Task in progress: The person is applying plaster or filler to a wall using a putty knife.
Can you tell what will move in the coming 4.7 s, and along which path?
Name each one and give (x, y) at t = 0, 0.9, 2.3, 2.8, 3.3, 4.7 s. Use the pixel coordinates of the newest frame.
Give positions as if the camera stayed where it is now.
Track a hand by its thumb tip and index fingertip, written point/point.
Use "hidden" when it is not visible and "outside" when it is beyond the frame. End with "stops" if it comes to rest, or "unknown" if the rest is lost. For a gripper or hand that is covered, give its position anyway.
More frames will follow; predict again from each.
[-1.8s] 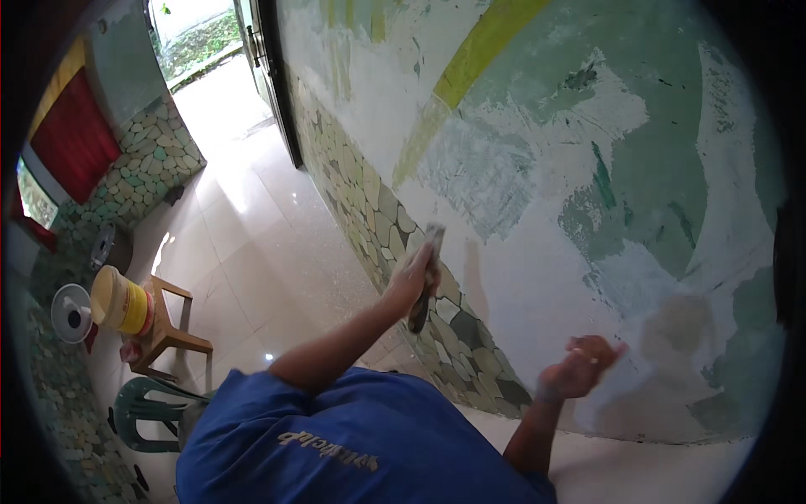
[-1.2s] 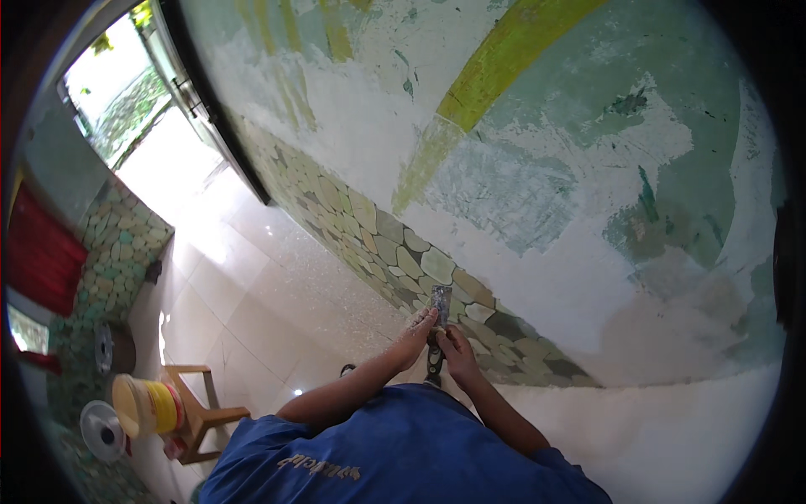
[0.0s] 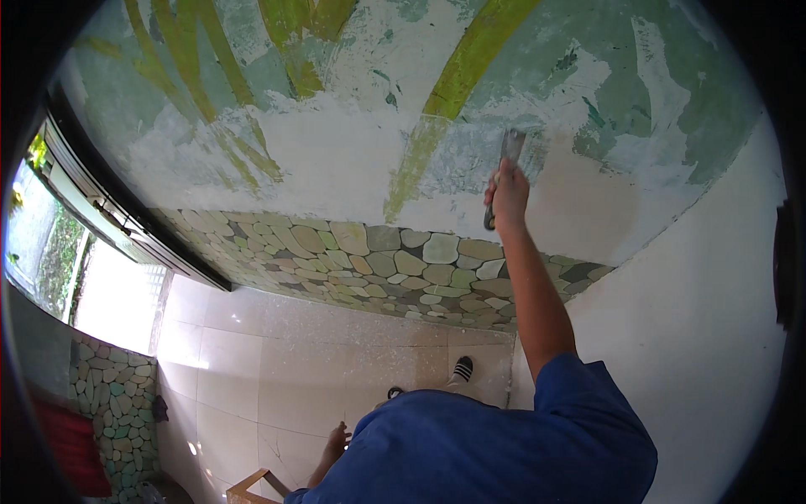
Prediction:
metal putty knife with dark handle: (502, 176) (493, 235) (471, 223) (478, 243) (482, 244) (489, 238)
right hand: (505, 167)/(495, 183) (498, 214)/(491, 230) (474, 208)/(465, 227) (481, 231)/(471, 246) (483, 234)/(473, 249) (489, 225)/(483, 241)

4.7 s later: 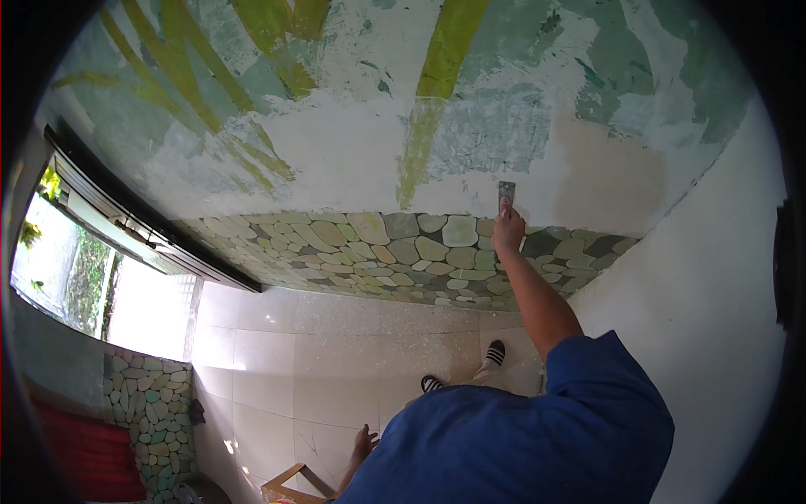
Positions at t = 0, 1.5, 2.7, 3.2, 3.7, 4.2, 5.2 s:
metal putty knife with dark handle: (504, 217) (504, 216) (500, 235) (497, 237) (496, 231) (494, 231) (483, 237)
right hand: (502, 204)/(498, 220) (505, 200)/(503, 219) (498, 216)/(497, 234) (497, 220)/(496, 239) (494, 212)/(493, 227) (494, 213)/(492, 230) (483, 220)/(481, 232)

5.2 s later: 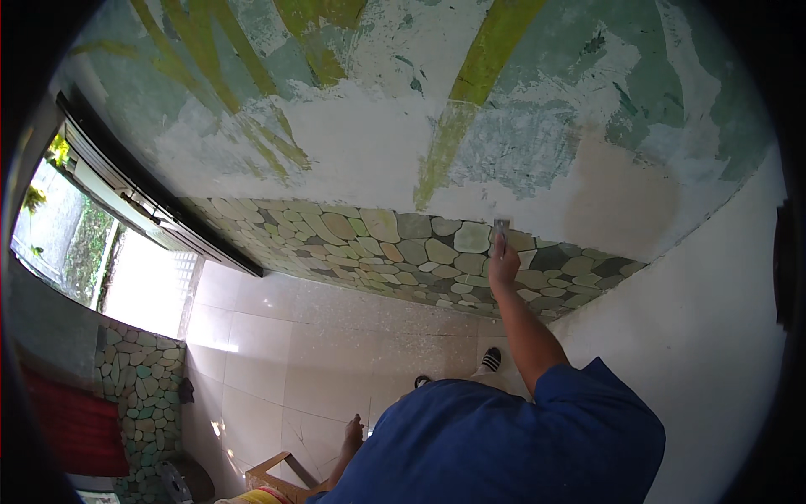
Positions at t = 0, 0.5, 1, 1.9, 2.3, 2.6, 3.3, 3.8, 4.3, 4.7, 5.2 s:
metal putty knife with dark handle: (500, 247) (510, 251) (504, 255) (502, 245) (509, 228) (517, 217) (507, 248) (502, 255) (495, 257) (481, 255) (466, 305)
left hand: (357, 412)/(360, 416) (352, 414)/(355, 419) (349, 418)/(354, 423) (347, 414)/(352, 417) (351, 416)/(356, 419) (355, 415)/(358, 419) (353, 419)/(356, 424) (356, 418)/(358, 423) (348, 418)/(351, 422) (370, 392)/(369, 392) (465, 292)/(470, 298)
right hand: (502, 230)/(498, 242) (510, 232)/(505, 247) (507, 237)/(503, 252) (504, 230)/(500, 245) (510, 214)/(504, 229) (513, 202)/(507, 221) (507, 233)/(502, 249) (505, 234)/(501, 249) (495, 240)/(493, 254) (478, 247)/(474, 268) (496, 263)/(490, 267)

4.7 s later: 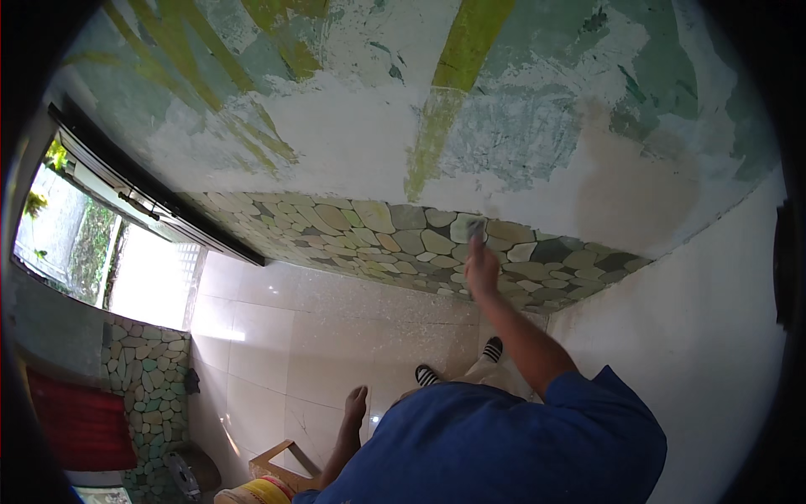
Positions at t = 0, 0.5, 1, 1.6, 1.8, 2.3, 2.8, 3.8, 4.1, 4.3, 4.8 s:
metal putty knife with dark handle: (476, 249) (459, 302) (465, 276) (465, 252) (454, 213) (452, 218) (448, 223) (434, 225) (430, 261) (431, 245) (438, 261)
left hand: (365, 386)/(366, 385) (458, 289)/(463, 295) (459, 252)/(470, 269) (455, 224)/(466, 244) (450, 194)/(462, 216) (445, 196)/(456, 219) (443, 207)/(454, 228) (430, 207)/(443, 227) (423, 242)/(437, 257) (434, 228)/(432, 238) (431, 231)/(441, 250)
right hand: (473, 241)/(469, 262) (489, 259)/(484, 264) (696, 183)/(705, 167) (691, 188)/(700, 166) (690, 188)/(698, 165) (690, 186)/(697, 166) (689, 185)/(698, 167) stops

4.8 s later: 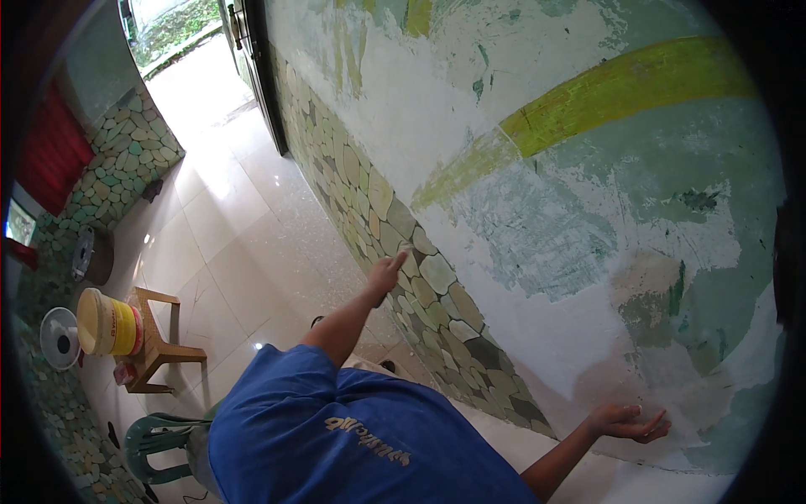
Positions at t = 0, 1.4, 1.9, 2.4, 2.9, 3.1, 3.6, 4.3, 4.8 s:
metal putty knife with dark handle: (393, 272) (411, 248) (413, 245) (414, 252) (421, 234) (406, 258) (412, 246) (406, 266) (406, 262)
left hand: (409, 245)/(404, 267) (419, 228)/(416, 256) (419, 221)/(418, 250) (423, 231)/(419, 258) (431, 220)/(422, 240) (418, 243)/(410, 265) (421, 232)/(413, 250) (415, 240)/(411, 275) (419, 239)/(411, 267)

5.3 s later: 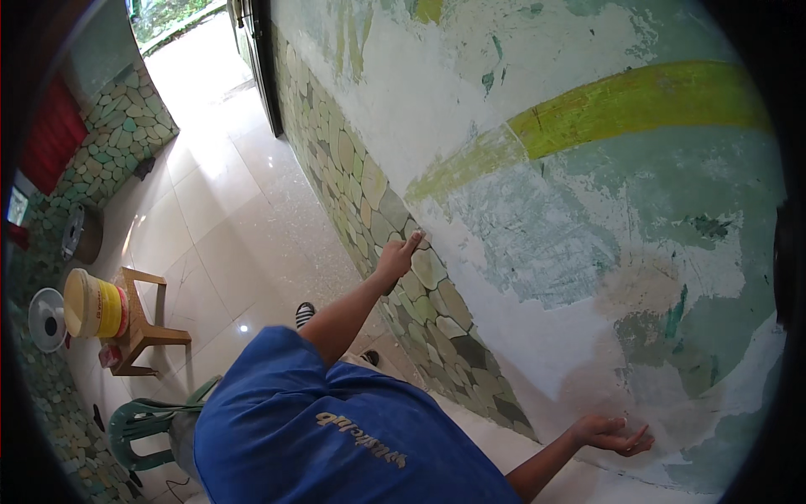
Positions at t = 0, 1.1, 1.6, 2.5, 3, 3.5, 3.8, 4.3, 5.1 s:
metal putty knife with dark handle: (404, 258) (395, 279) (405, 283) (419, 272) (414, 272) (410, 272) (393, 278) (413, 258) (394, 298)
left hand: (415, 236)/(408, 264) (406, 247)/(398, 281) (403, 248)/(407, 277) (411, 237)/(416, 264) (412, 235)/(415, 261) (411, 237)/(413, 266) (402, 241)/(401, 274) (425, 237)/(416, 261) (403, 281)/(398, 296)

